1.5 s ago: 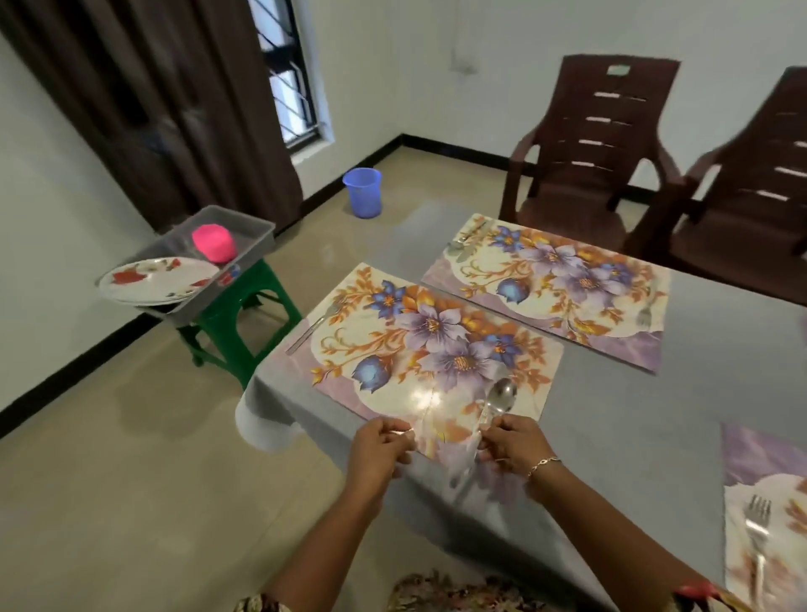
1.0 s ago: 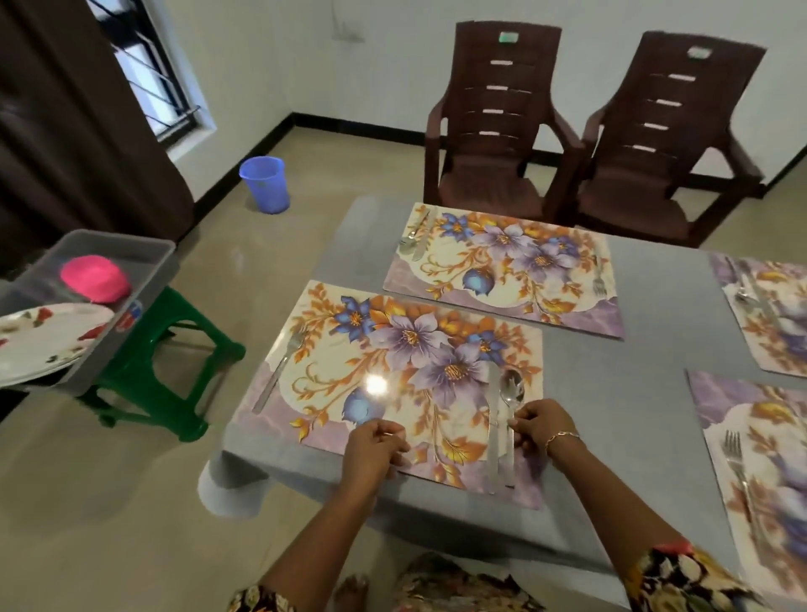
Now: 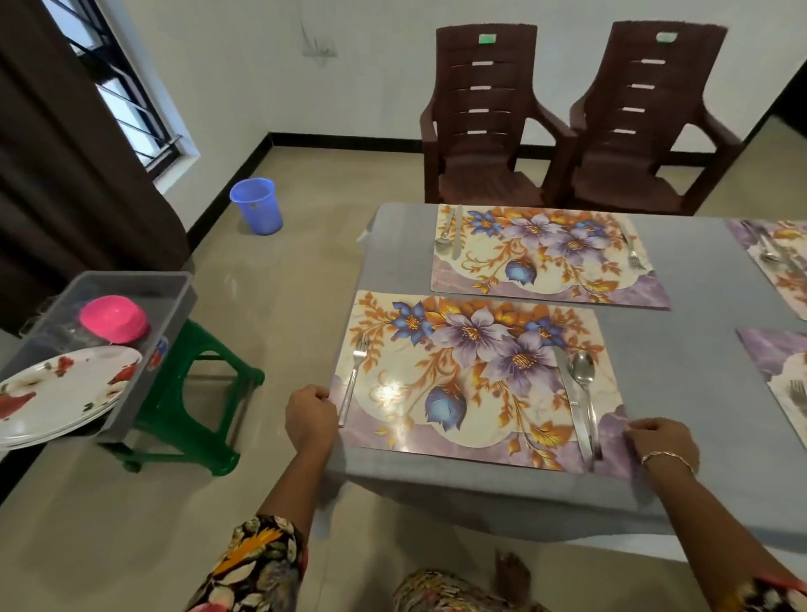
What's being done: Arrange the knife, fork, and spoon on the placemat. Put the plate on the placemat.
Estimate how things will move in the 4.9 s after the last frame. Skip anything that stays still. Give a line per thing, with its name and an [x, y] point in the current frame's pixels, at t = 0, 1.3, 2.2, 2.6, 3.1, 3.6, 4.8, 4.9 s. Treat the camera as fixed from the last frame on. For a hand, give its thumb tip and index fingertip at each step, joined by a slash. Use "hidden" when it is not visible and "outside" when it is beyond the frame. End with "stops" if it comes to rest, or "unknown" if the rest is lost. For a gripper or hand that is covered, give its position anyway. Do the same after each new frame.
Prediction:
floral placemat: [477, 376] [477, 390] [439, 375] stops
floral placemat: [779, 372] [779, 372] [779, 372] outside outside outside hidden hidden
left hand: [321, 403]/[329, 396] [337, 418]/[320, 396] outside outside outside outside [150, 593]/[158, 578] [114, 570]/[120, 560]
right hand: [626, 433]/[629, 432] [642, 456]/[648, 452] outside outside outside outside [288, 475]/[264, 471] [248, 459]/[225, 454]

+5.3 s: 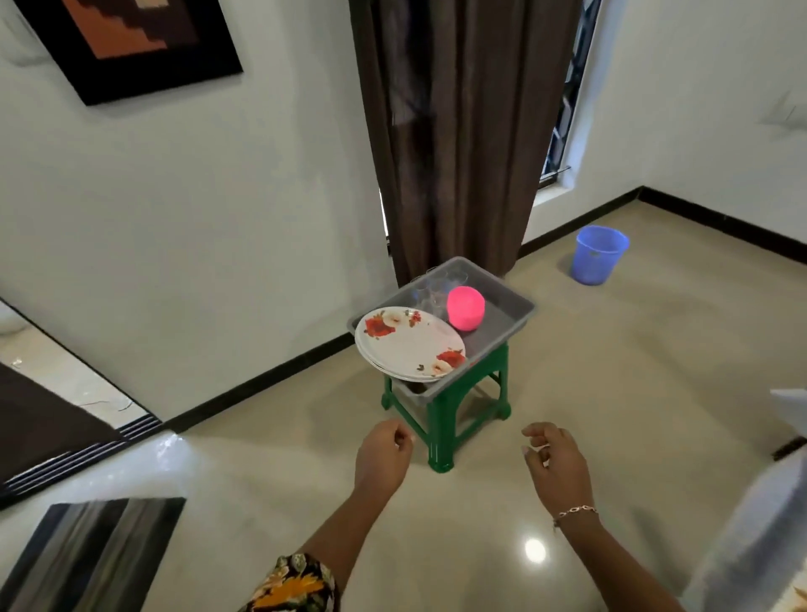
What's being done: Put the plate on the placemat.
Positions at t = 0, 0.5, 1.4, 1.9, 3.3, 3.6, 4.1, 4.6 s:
white plate with red roses: [410, 342] [410, 342] [408, 354] [402, 357] [529, 418] [620, 603] outside outside
left hand: [405, 437]/[409, 438] [362, 335]/[362, 339] [366, 338]/[357, 339] [357, 342]/[355, 337] [494, 334]/[496, 325] [581, 447]/[584, 439] outside outside
right hand: [528, 450]/[522, 435] [470, 354]/[464, 346] [461, 345]/[468, 350] [448, 348]/[450, 354] [623, 507]/[627, 514] outside outside outside

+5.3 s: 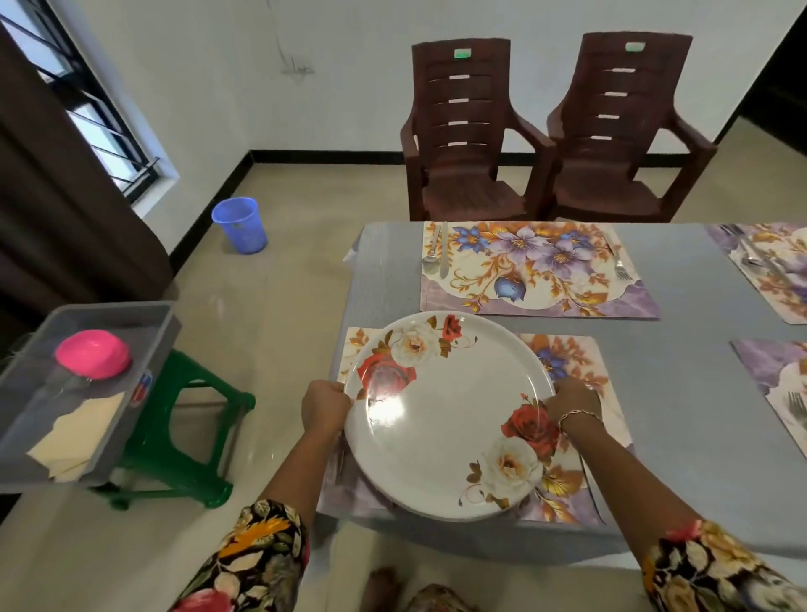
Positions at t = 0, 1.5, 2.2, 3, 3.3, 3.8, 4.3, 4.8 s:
white plate with red roses: [450, 414] [467, 401] [674, 425] outside outside outside outside [804, 410]
left hand: [348, 407]/[354, 398] [372, 394]/[370, 395] [607, 368]/[616, 369] [805, 383]/outside outside outside outside outside
right hand: [538, 395]/[547, 391] [571, 394]/[573, 387] outside outside outside outside outside outside

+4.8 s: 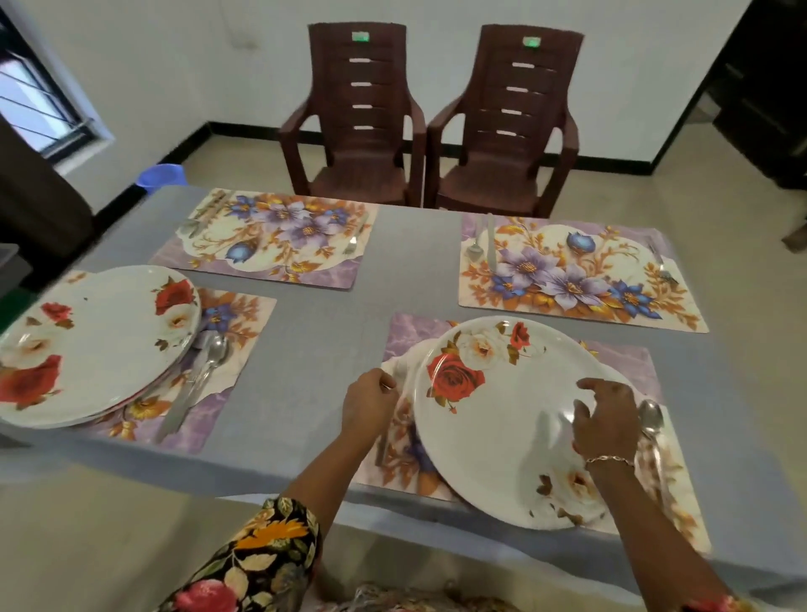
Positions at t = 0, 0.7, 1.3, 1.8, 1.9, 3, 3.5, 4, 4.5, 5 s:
white plate with red roses: [95, 343] [95, 343] [121, 347] [146, 358] [146, 360] [113, 335] outside outside outside [52, 184]
left hand: [391, 385]/[392, 384] [65, 429]/[52, 436] outside [6, 361]/[4, 365] [12, 364]/[8, 370] outside outside outside outside [2, 125]/[10, 135]
right hand: [583, 405]/[581, 384] [217, 380]/[211, 366] [185, 308]/[185, 298] [199, 305]/[206, 300] [200, 306]/[210, 299] [179, 283]/[174, 292] [13, 277]/[22, 285] outside outside [80, 171]/[87, 171]

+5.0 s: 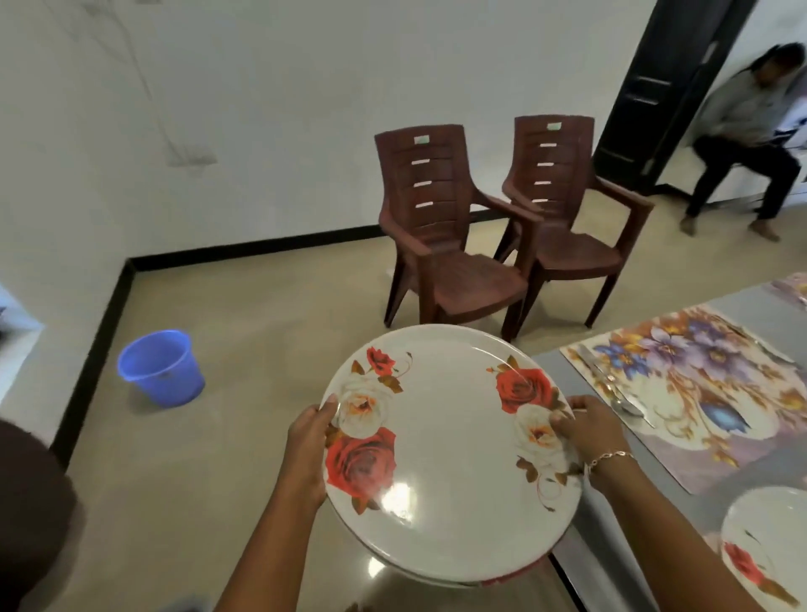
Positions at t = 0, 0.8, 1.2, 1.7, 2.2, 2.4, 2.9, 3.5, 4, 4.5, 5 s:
white plate with red roses: [450, 452] [477, 327] [516, 328] [556, 337] [617, 381] [638, 400] [660, 432] [660, 443] [662, 447] [723, 414] [774, 341]
left hand: [336, 392]/[349, 404] [420, 243]/[423, 250] [482, 236]/[487, 238] [561, 228]/[561, 232] [642, 264]/[651, 262] [675, 286]/[687, 286] [722, 321]/[735, 328] [744, 340]/[751, 341] [746, 337]/[745, 338] [756, 298]/[743, 288] [785, 236]/[784, 230]
right hand: [550, 410]/[554, 405] [545, 309]/[554, 311] [575, 307]/[588, 319] [597, 313]/[611, 329] [640, 356]/[650, 363] [661, 380]/[667, 378] [677, 409]/[682, 426] [669, 412]/[678, 429] [669, 413]/[660, 424] [743, 371]/[742, 362] outside/[805, 303]

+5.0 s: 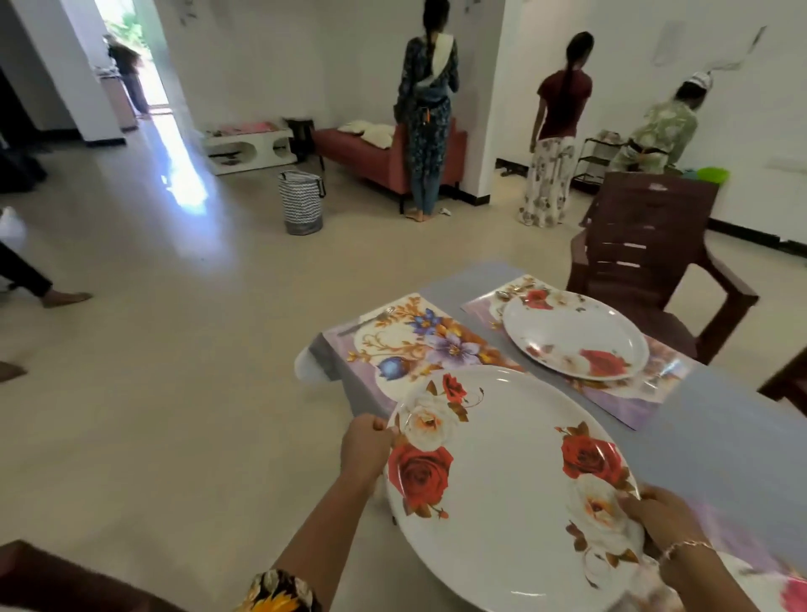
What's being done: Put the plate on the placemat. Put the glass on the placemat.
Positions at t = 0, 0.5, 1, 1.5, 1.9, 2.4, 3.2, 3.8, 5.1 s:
white plate with red roses: [511, 492] [439, 404] [432, 400] [434, 401] [439, 403] [456, 388] [456, 388] hidden hidden
left hand: [390, 437]/[389, 440] [346, 355]/[350, 349] [362, 335]/[365, 329] [375, 325]/[375, 322] [370, 325]/[374, 327] [394, 375]/[406, 362] outside outside unknown
right hand: [619, 506]/[614, 509] [502, 392]/[500, 386] [484, 391]/[487, 383] [491, 401]/[497, 400] [486, 404]/[493, 399] [462, 453]/[476, 449] outside unknown

